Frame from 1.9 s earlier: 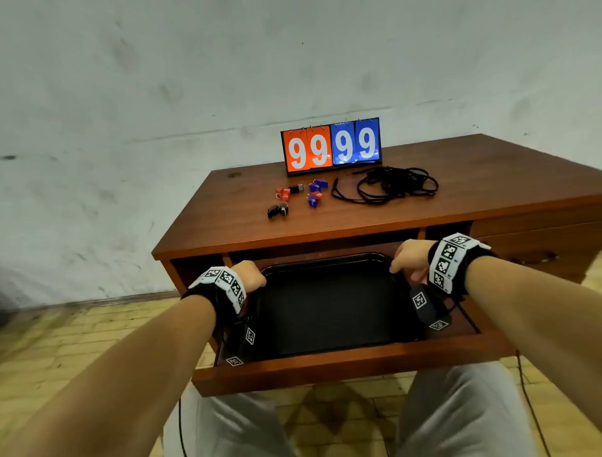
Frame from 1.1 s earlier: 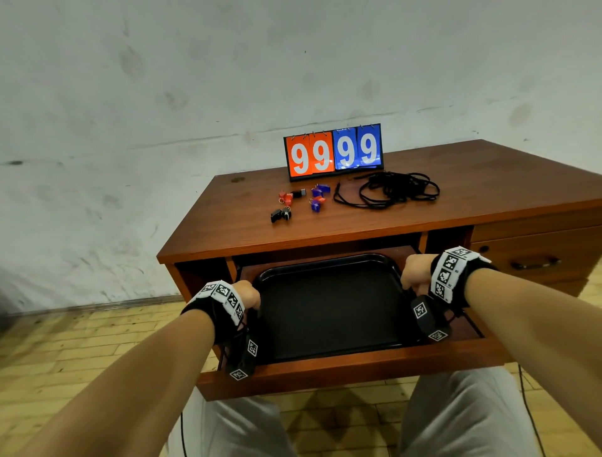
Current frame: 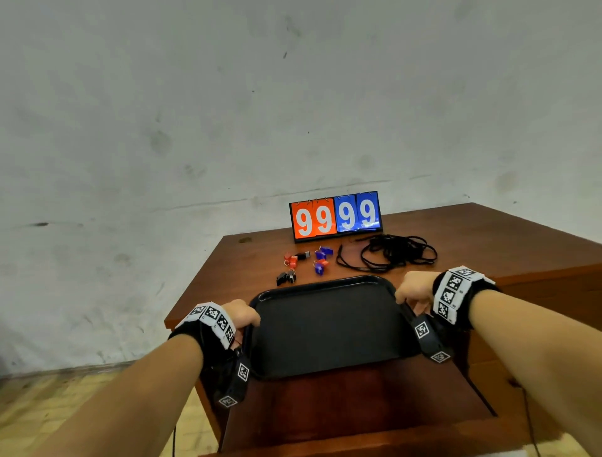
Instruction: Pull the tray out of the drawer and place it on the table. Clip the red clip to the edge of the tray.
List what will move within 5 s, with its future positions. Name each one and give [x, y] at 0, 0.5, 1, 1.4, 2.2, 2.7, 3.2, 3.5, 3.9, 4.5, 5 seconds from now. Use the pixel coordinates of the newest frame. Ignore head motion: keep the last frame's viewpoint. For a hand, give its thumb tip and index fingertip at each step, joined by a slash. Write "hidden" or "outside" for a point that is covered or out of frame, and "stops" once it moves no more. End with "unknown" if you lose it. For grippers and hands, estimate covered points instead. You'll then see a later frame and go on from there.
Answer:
black tray: [329, 326] [324, 303] [316, 289] [312, 282] stops
red clip: [293, 263] [293, 263] [293, 263] [293, 263] [293, 263] [293, 263] [293, 263] [298, 260] [300, 262] [306, 248] [314, 254]
left hand: [258, 328]/[250, 330] [266, 302]/[258, 305] [263, 288]/[259, 291] [262, 281]/[257, 283] [261, 274]/[260, 270] [264, 257]/[265, 256] [268, 256]/[271, 252] [270, 254]/[273, 249] [277, 252]/[280, 248] [286, 251]/[287, 247] [290, 251]/[293, 253]
right hand: [401, 304]/[406, 307] [383, 282]/[388, 282] [370, 272]/[377, 273] [363, 267]/[368, 268] [351, 259]/[355, 255] [309, 249]/[309, 240] [292, 253]/[287, 251] [296, 246]/[288, 247] [296, 252]/[288, 252] [303, 233]/[300, 234] [312, 236]/[308, 235]

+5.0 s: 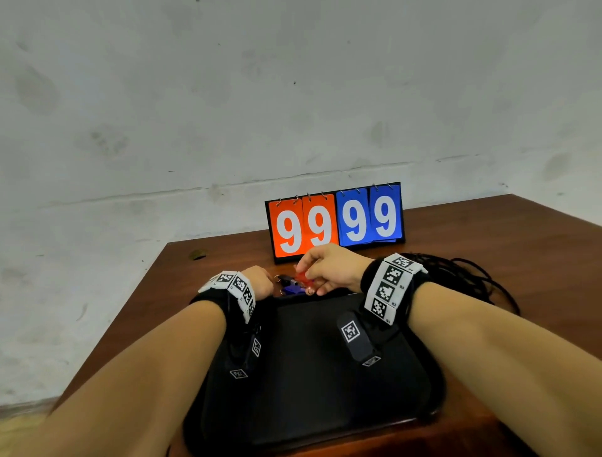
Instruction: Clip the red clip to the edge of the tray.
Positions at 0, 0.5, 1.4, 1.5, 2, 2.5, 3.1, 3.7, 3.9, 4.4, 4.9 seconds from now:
red clip: [304, 279] [298, 273] [272, 299] [275, 298] [274, 299] [277, 302] [258, 314] [246, 317] [245, 318] [244, 320] [240, 325]
red clip: [276, 285] [249, 261] [246, 285] [247, 283] [246, 296] [239, 307] [228, 314] [232, 313] [230, 311] [234, 320] [234, 322]
left hand: [268, 288]/[273, 288] [252, 268]/[249, 259] [233, 318]/[245, 286] [236, 316]/[250, 287] [242, 295]/[251, 291] [228, 303]/[226, 301] [220, 324]/[219, 316] [221, 323]/[222, 316] [226, 328]/[228, 319] [221, 337]/[228, 327] [225, 335]/[229, 316]
right hand: [308, 274]/[300, 271] [305, 278]/[295, 266] [261, 303]/[259, 296] [262, 306]/[260, 294] [272, 313]/[269, 288] [275, 315]/[268, 284] [260, 328]/[255, 312] [250, 324]/[248, 317] [247, 326]/[250, 316] [244, 333]/[250, 313] [244, 340]/[245, 324]

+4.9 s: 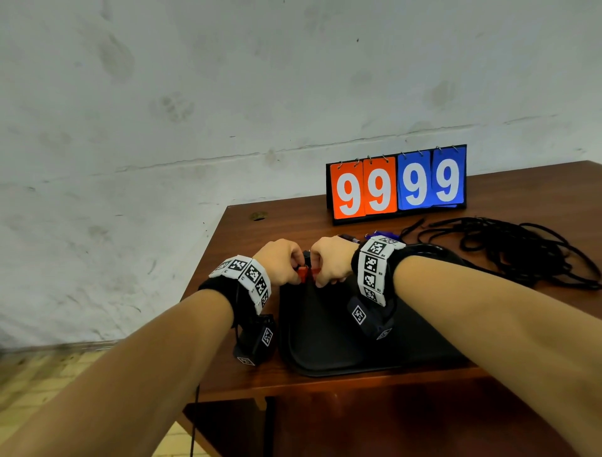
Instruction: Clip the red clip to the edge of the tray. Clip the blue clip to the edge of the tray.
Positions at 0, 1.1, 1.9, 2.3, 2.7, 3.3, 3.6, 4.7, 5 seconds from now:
red clip: hidden hidden [374, 245] [374, 245] [384, 241] [386, 239] [370, 218] [321, 235] [326, 241]
blue clip: hidden hidden [366, 249] [409, 239] [405, 237] [403, 235] [384, 235] [357, 240] [353, 242]
left hand: [300, 282]/[302, 266] [301, 287]/[302, 275] [356, 254]/[356, 248] [381, 243]/[384, 242] [379, 245]/[389, 243] [378, 246]/[387, 246] [368, 227]/[375, 225] [327, 243]/[324, 227] [328, 248]/[327, 234]
right hand: [319, 286]/[317, 273] [317, 286]/[310, 273] [388, 250]/[378, 241] [423, 241]/[410, 235] [415, 238]/[403, 234] [409, 241]/[399, 235] [395, 239]/[385, 234] [360, 231]/[353, 232] [358, 243]/[353, 229]

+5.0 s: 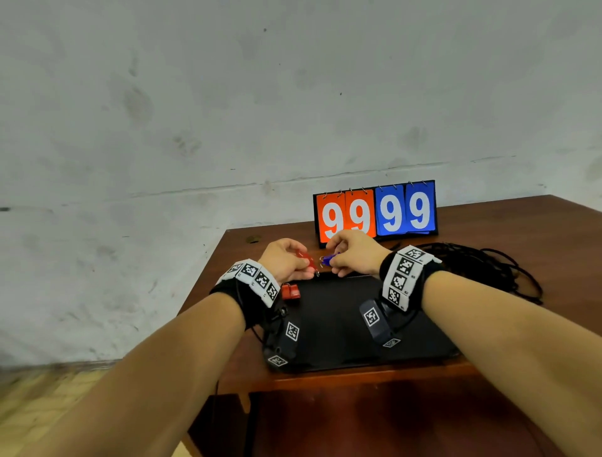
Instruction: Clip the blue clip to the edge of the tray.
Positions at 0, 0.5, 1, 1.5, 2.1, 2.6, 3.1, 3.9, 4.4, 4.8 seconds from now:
red clip: [306, 259] [308, 264] [311, 271] [306, 270] [300, 269] [308, 278] [310, 287] [303, 292] stops
blue clip: [328, 260] [330, 262] [328, 271] [326, 267] [321, 269] [321, 281] [323, 286] [313, 283] [309, 286] [308, 284]
left hand: [307, 265]/[306, 253] [303, 253]/[311, 255] [307, 265]/[313, 260] [305, 261]/[302, 253] [301, 269]/[303, 266] [307, 284]/[311, 281] [309, 296]/[312, 288] [290, 299]/[293, 280] [292, 297]/[293, 286] [292, 294]/[293, 287]
right hand: [332, 261]/[328, 250] [333, 257]/[325, 254] [330, 266]/[326, 257] [328, 263]/[325, 256] [322, 271]/[319, 261] [322, 286]/[317, 276] [324, 296]/[313, 271] [307, 295]/[305, 285] [306, 294]/[301, 285] [302, 297]/[299, 280]

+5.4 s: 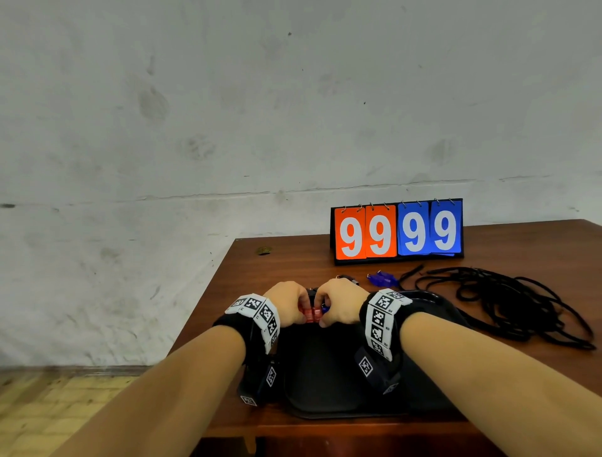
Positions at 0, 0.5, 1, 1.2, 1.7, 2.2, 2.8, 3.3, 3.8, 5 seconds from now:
blue clip: [376, 280] [376, 280] [376, 280] [376, 280] [385, 279] [380, 282] [378, 279] [375, 275] hidden [356, 286]
left hand: [305, 319]/[308, 309] [310, 316]/[309, 304] [355, 297]/[356, 286] [374, 292]/[375, 281] [390, 289]/[389, 284] [376, 289]/[381, 285] [370, 289]/[379, 286] [383, 280]/[379, 271] [384, 272]/[377, 267] [363, 289]/[359, 284]
right hand: [319, 322]/[316, 303] [321, 321]/[317, 300] [377, 299]/[375, 290] [407, 294]/[401, 283] [403, 288]/[396, 283] [394, 295]/[388, 288] [392, 299]/[381, 289] [395, 279]/[384, 269] [391, 280]/[383, 266] [376, 290]/[374, 275]

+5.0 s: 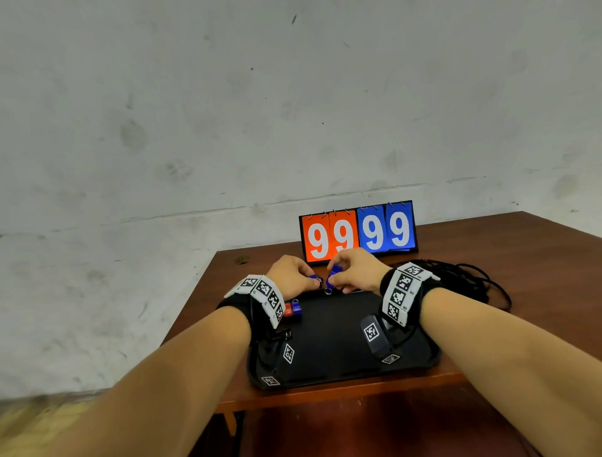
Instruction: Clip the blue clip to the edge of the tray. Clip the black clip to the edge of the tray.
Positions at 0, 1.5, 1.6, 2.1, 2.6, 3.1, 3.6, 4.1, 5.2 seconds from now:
blue clip: [315, 280] [310, 301] [308, 304] stops
blue clip: [334, 275] [324, 298] [323, 300] [320, 302] [315, 303] stops
left hand: [319, 281]/[316, 277] [311, 310]/[308, 302] [310, 312]/[307, 303] [298, 312]/[303, 299] [293, 314]/[294, 299] [291, 313]/[297, 302] [292, 313]/[296, 302] [293, 302]/[294, 293] [291, 289]/[307, 285]
right hand: [330, 280]/[328, 269] [322, 302]/[316, 294] [324, 306]/[314, 295] [323, 305]/[313, 291] [311, 310]/[309, 295] [308, 310]/[303, 297] [307, 311]/[303, 297] [313, 297]/[310, 288] [321, 289]/[315, 280]

